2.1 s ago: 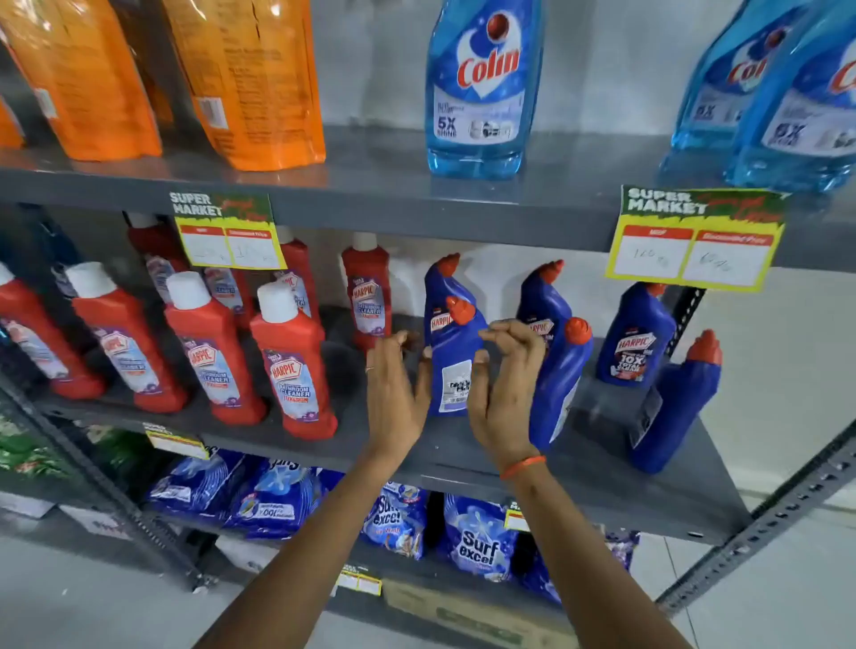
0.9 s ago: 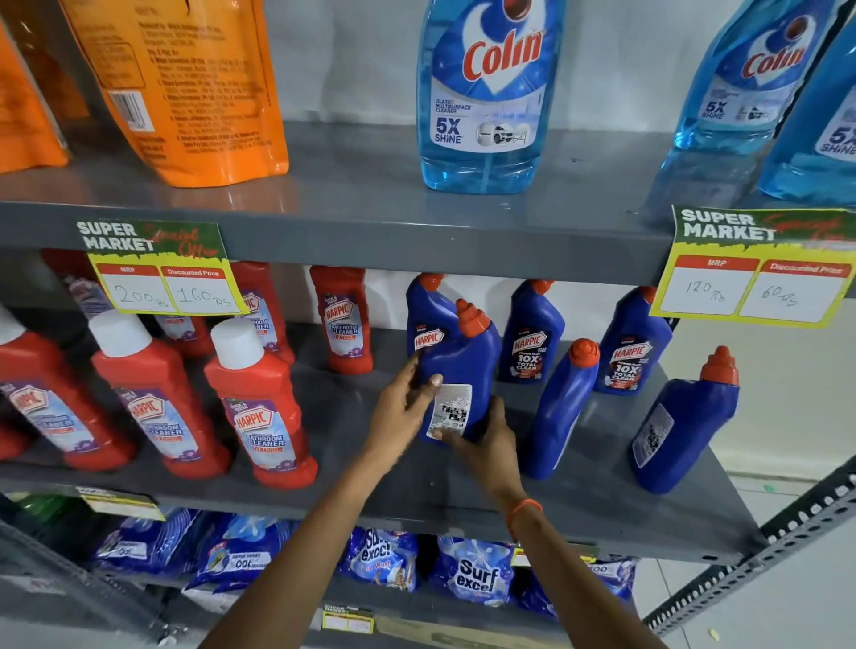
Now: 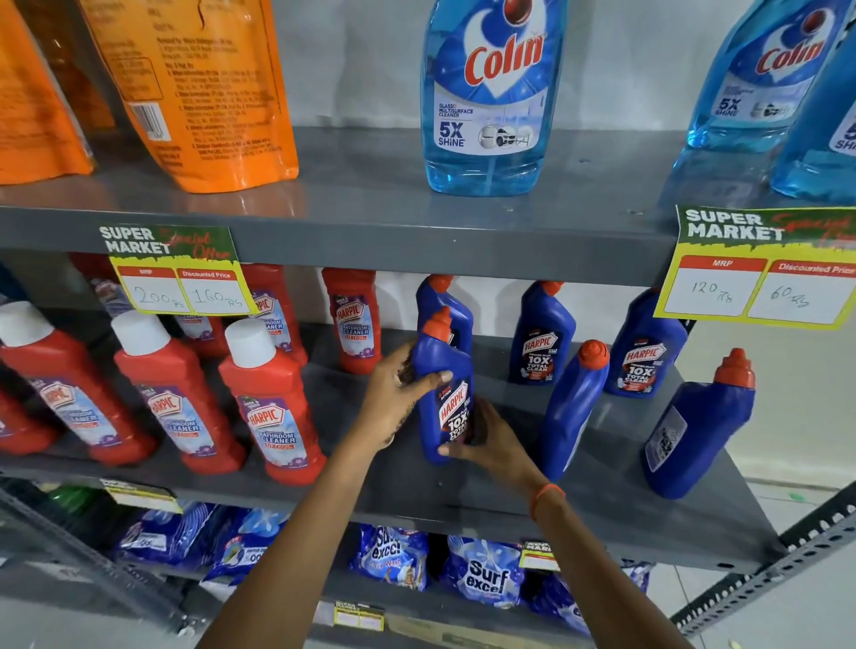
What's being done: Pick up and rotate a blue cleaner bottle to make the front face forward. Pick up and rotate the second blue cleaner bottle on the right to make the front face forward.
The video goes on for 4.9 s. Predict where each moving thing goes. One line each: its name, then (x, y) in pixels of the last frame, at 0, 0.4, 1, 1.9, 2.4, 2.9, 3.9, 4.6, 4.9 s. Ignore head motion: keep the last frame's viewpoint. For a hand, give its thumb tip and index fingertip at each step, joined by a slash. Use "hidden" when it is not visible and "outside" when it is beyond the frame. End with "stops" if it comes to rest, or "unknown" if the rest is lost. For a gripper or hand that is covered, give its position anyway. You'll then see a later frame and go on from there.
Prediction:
blue Harpic cleaner bottle: (572, 409) (572, 409) (572, 409) (573, 411) (561, 405) (579, 385) (568, 391) (581, 388) (581, 388)
left hand: (448, 377)/(441, 349) (435, 383)/(430, 345) (420, 380)/(412, 343) (584, 414)/(553, 382) (576, 398)/(552, 413) (631, 370)/(582, 350) (576, 391)/(559, 344) (621, 405)/(562, 343) (712, 435)/(669, 376)
right hand: (443, 453)/(457, 405) (437, 445)/(464, 410) (427, 436)/(461, 410) (584, 459)/(607, 423) (557, 473)/(576, 415) (559, 449)/(601, 435) (555, 436)/(583, 404) (611, 443)/(629, 425) (682, 471)/(732, 448)

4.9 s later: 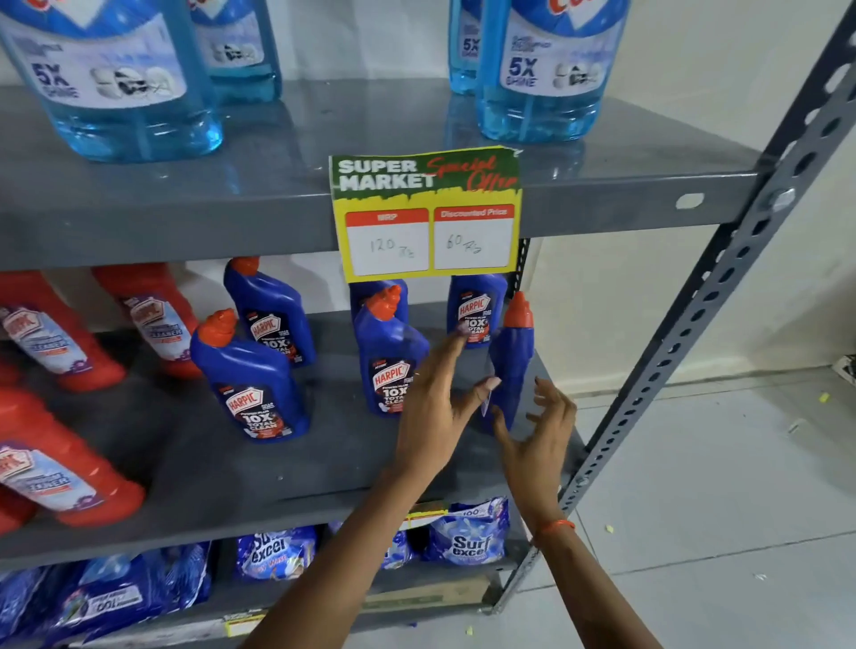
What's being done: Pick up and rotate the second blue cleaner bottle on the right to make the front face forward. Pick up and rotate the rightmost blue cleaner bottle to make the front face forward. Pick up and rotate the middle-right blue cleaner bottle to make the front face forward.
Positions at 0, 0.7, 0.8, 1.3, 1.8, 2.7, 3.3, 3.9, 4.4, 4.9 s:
blue Harpic cleaner bottle: (391, 357) (391, 357) (391, 357) (391, 357) (391, 357) (391, 357) (391, 357) (391, 357) (390, 357) (392, 399)
blue Harpic cleaner bottle: (510, 363) (524, 361) (523, 356) (521, 340) (521, 344) (498, 350) (513, 384) (519, 399) stops
left hand: (496, 378)/(461, 329) (515, 363)/(518, 322) (514, 363)/(520, 325) (533, 347)/(505, 342) (494, 338)/(501, 333) (492, 389)/(482, 371) (500, 439)/(484, 418) (488, 440)/(461, 417) (396, 417)/(360, 389) (381, 451)/(373, 431)
right hand: (493, 413)/(531, 383) (502, 408)/(514, 389) (498, 402)/(515, 380) (486, 405)/(538, 352) (502, 396)/(520, 359) (513, 397)/(508, 375) (539, 439)/(529, 412) (528, 468)/(533, 447) (414, 427)/(437, 389) (412, 460)/(422, 430)

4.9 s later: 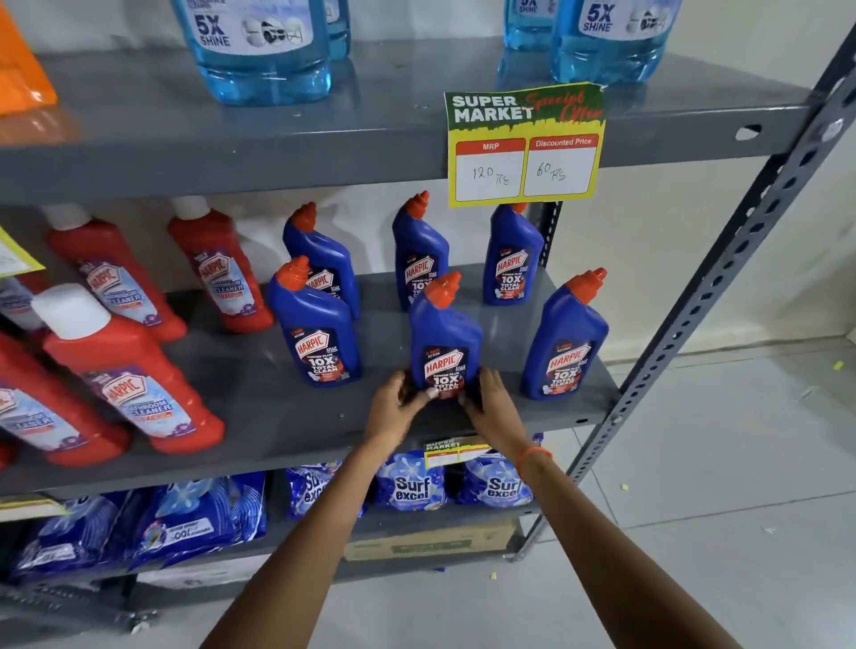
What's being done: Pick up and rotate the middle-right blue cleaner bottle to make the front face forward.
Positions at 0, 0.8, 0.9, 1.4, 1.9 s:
blue Harpic cleaner bottle: (316, 328) (316, 328) (316, 328) (319, 324) (323, 365)
left hand: (435, 390)/(425, 373) (399, 408)/(371, 384) (361, 398)/(330, 386) (322, 380)/(305, 353) (320, 423)/(308, 406)
right hand: (462, 398)/(469, 373) (471, 419)/(471, 412) (417, 418)/(415, 419) (346, 382)/(355, 352) (347, 430)/(359, 394)

